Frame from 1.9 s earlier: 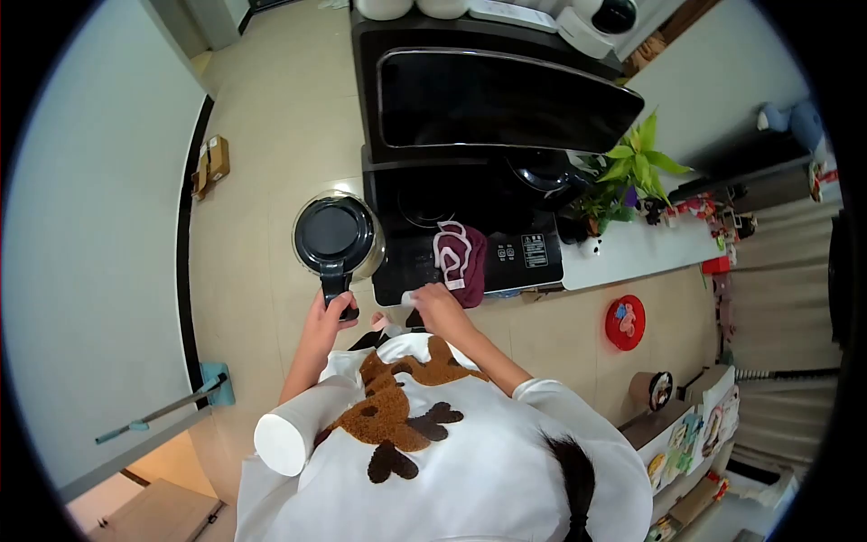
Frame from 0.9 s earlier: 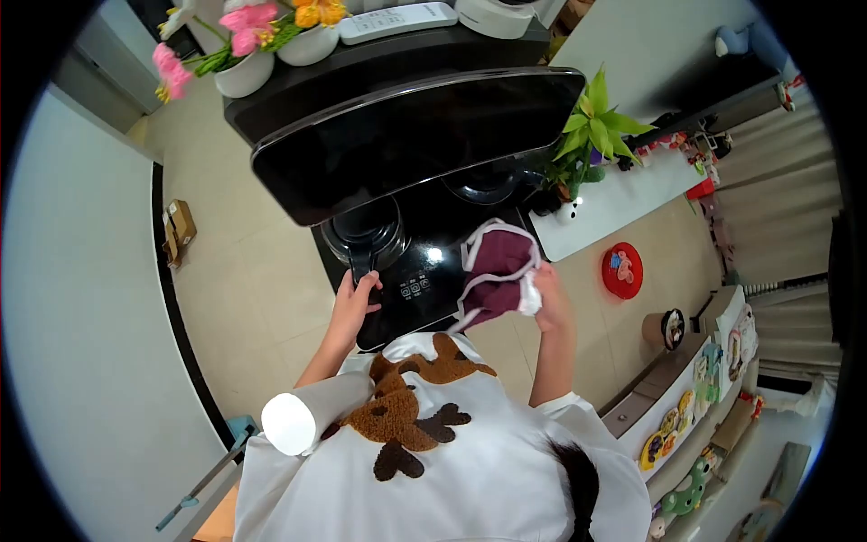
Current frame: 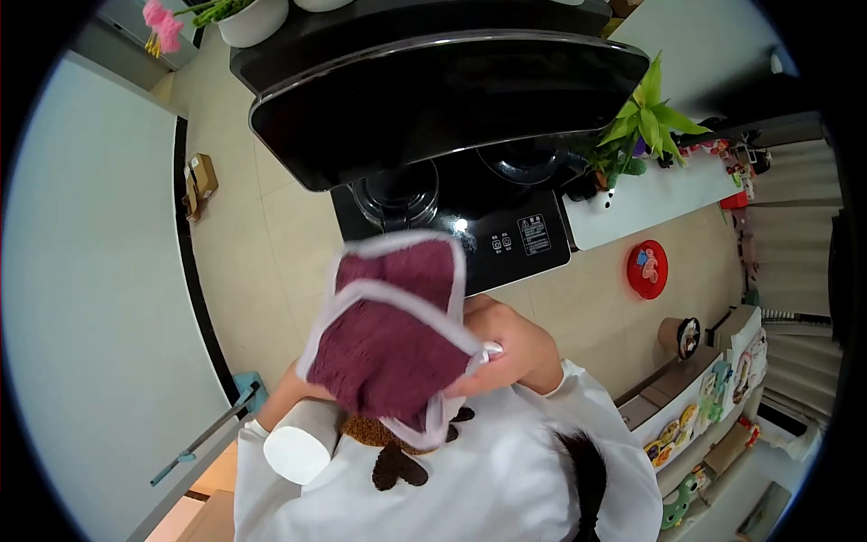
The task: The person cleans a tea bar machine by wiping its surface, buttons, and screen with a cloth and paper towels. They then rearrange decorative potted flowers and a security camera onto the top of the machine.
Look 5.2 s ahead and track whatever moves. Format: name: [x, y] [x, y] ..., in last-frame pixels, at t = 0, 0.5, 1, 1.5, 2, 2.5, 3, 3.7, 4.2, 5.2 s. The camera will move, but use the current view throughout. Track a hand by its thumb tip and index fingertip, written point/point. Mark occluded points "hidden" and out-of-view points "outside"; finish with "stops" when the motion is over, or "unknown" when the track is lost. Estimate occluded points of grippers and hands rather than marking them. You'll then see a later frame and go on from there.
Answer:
maroon cloth with white trim: [390, 335] hidden hidden hidden hidden hidden hidden [323, 349] [278, 344] [358, 363]
crumpled white paper towel: [488, 352] [475, 223] [451, 197] [451, 217] [419, 273] [450, 248] [428, 273] [473, 259] [368, 295] [417, 280]
right hand: [448, 413]/[428, 368] [475, 223]/[482, 211] [451, 211]/[454, 202] [456, 242]/[450, 220] [429, 289]/[416, 278] [448, 264]/[448, 254] [434, 288]/[435, 288] [467, 267]/[465, 264] [380, 303]/[377, 297] [422, 298]/[420, 294]

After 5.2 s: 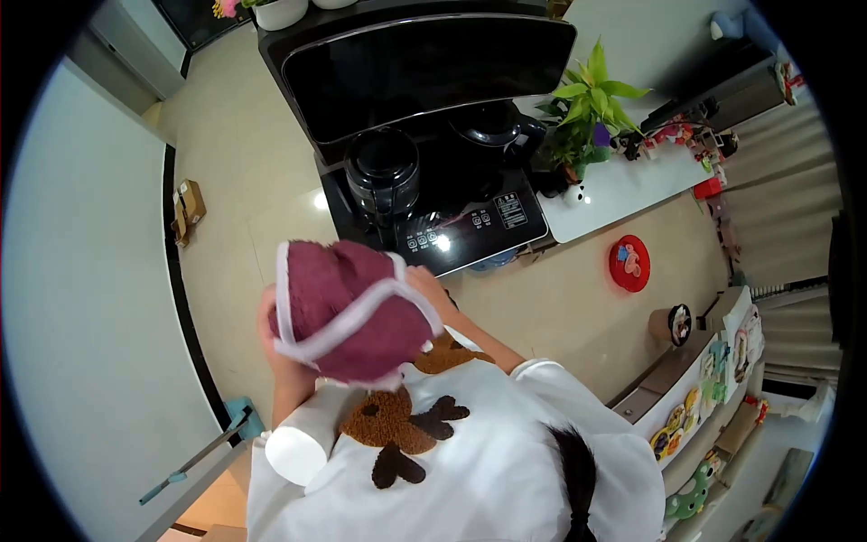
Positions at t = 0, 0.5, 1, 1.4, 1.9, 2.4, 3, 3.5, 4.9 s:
maroon cloth with white trim: [349, 312] [360, 376] [332, 330] [373, 351] [378, 353] [311, 344] [269, 348] [250, 319] [283, 272]
crumpled white paper towel: [403, 262] [425, 256] [430, 256] [407, 256] [512, 187] [416, 259] [462, 245] [350, 303] [398, 210]
white cylindrical tissue canister: [306, 440] [292, 458] [293, 439] [305, 450] [309, 453] [293, 461] [274, 462] [299, 445] [308, 442]
left hand: [291, 316]/[288, 289] [309, 361]/[313, 341] [283, 313]/[288, 303] [326, 340]/[331, 327] [330, 330]/[333, 304] [258, 365]/[258, 330] [217, 387]/[215, 346] [215, 386]/[212, 338] [279, 303]/[262, 261]
right hand: [409, 276]/[407, 274] [436, 266]/[435, 263] [439, 263]/[439, 261] [419, 264]/[416, 260] [512, 191]/[514, 188] [432, 267]/[427, 264] [462, 259]/[461, 256] [365, 302]/[363, 301] [420, 227]/[438, 219]

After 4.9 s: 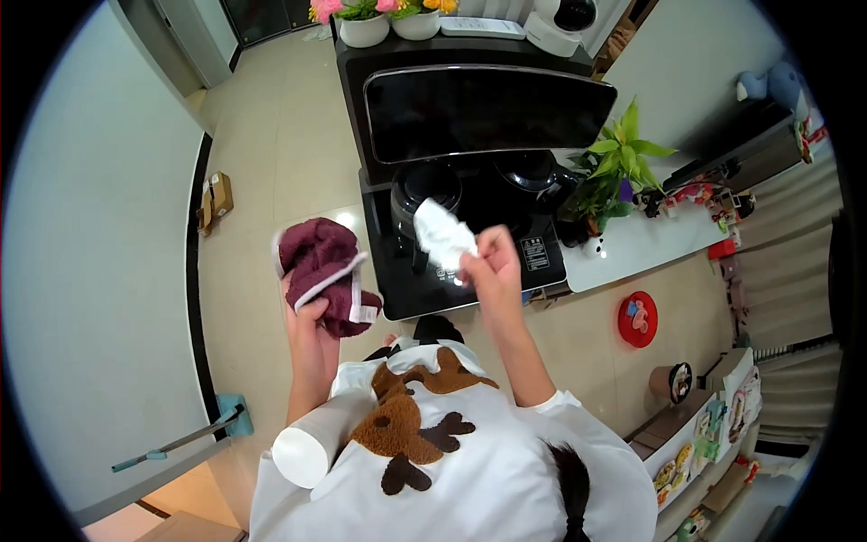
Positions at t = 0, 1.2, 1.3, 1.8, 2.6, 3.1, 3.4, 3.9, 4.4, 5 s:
maroon cloth with white trim: [325, 274] [339, 262] [343, 259] [340, 266] [366, 246] [345, 243] [344, 275] [316, 249] [353, 252] [451, 200]
crumpled white paper towel: [443, 236] [514, 71] [432, 72] [599, 101] [481, 74] [381, 157] [412, 227] [430, 218] [412, 241] [393, 266]
white cylindrical tissue canister: [320, 440] [324, 428] [325, 426] [328, 427] [339, 414] [332, 408] [326, 403] [322, 399] [313, 404] [314, 403]
left hand: [318, 302]/[305, 261] [333, 293]/[321, 244] [337, 290]/[325, 241] [332, 295]/[320, 248] [356, 278]/[345, 230] [336, 272]/[323, 229] [283, 281]/[315, 247] [261, 262]/[338, 198] [343, 269]/[350, 236] [374, 267]/[380, 249]
right hand: [461, 254]/[478, 249] [497, 85]/[509, 75] [434, 90]/[443, 79] [590, 100]/[595, 105] [477, 87]/[480, 84] [396, 167]/[389, 154] [401, 237]/[410, 217] [429, 240]/[436, 226] [395, 285]/[426, 210] [465, 194]/[498, 162]

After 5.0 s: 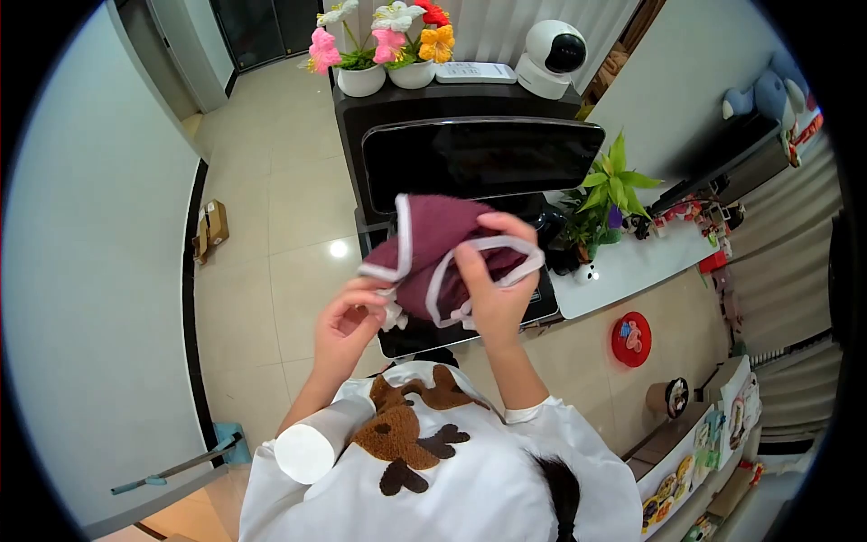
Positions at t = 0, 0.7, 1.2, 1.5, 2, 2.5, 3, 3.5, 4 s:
maroon cloth with white trim: [447, 257] [570, 277] [617, 370] [636, 389] [645, 344] [665, 313] [667, 303] [687, 346] [704, 406]
crumpled white paper towel: [392, 313] hidden hidden hidden hidden hidden hidden [654, 327] [681, 379]
white cylindrical tissue canister: [321, 442] [313, 428] [592, 350] [623, 353] [631, 307] [609, 250] [618, 242] stops
left hand: [374, 314]/[379, 298] [262, 440]/[311, 447] [587, 371]/[603, 320] [618, 366]/[632, 336] [631, 311]/[634, 292] [605, 257]/[607, 242] [612, 246]/[616, 232] [655, 327]/[658, 326] [685, 374]/[683, 376]
right hand: [460, 251]/[490, 219] [628, 273]/[627, 245] [635, 353]/[635, 343] [649, 377]/[649, 371] [654, 336]/[652, 334] [671, 311]/[669, 311] [672, 301]/[670, 300] [694, 349]/[692, 349] [708, 413]/[706, 413]

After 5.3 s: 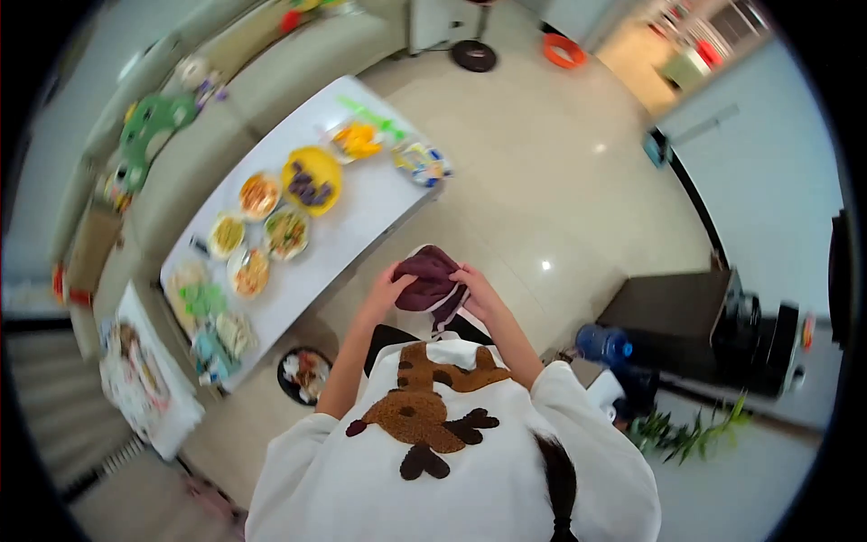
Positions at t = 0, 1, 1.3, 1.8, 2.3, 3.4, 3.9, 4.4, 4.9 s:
maroon cloth with white trim: [428, 282] [694, 217] [719, 228] [745, 241] [756, 267] hidden hidden [762, 284] [786, 291]
left hand: [413, 276]/[414, 265] [696, 205]/[699, 213] [723, 220]/[723, 229] [748, 237]/[748, 247] [758, 267]/[755, 276] unknown
right hand: [450, 276]/[446, 267] [765, 265]/[759, 252] [782, 265]/[780, 255] [794, 239]/[793, 236] [803, 232]/[802, 227] unknown

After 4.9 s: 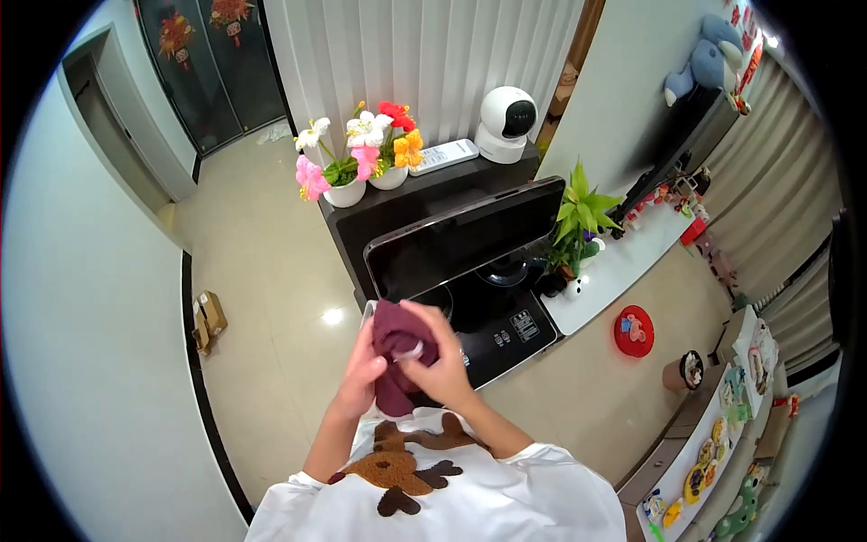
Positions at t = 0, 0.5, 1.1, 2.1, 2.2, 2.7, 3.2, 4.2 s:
maroon cloth with white trim: [402, 352] [475, 173] [473, 211] [427, 359] [418, 355] [444, 266] [464, 219] [547, 209]
left hand: [380, 355]/[384, 307] [397, 346]/[410, 331] [395, 348]/[407, 338] [399, 359]/[379, 333] [409, 356]/[386, 328] [388, 357]/[388, 330] [389, 354]/[398, 352] [372, 349]/[379, 345]
right hand: [401, 355]/[406, 307] [491, 161]/[496, 129] [493, 213]/[495, 188] [482, 315]/[476, 301] [465, 325]/[444, 310] [422, 301]/[451, 245] [466, 227]/[486, 194] [526, 214]/[545, 201]

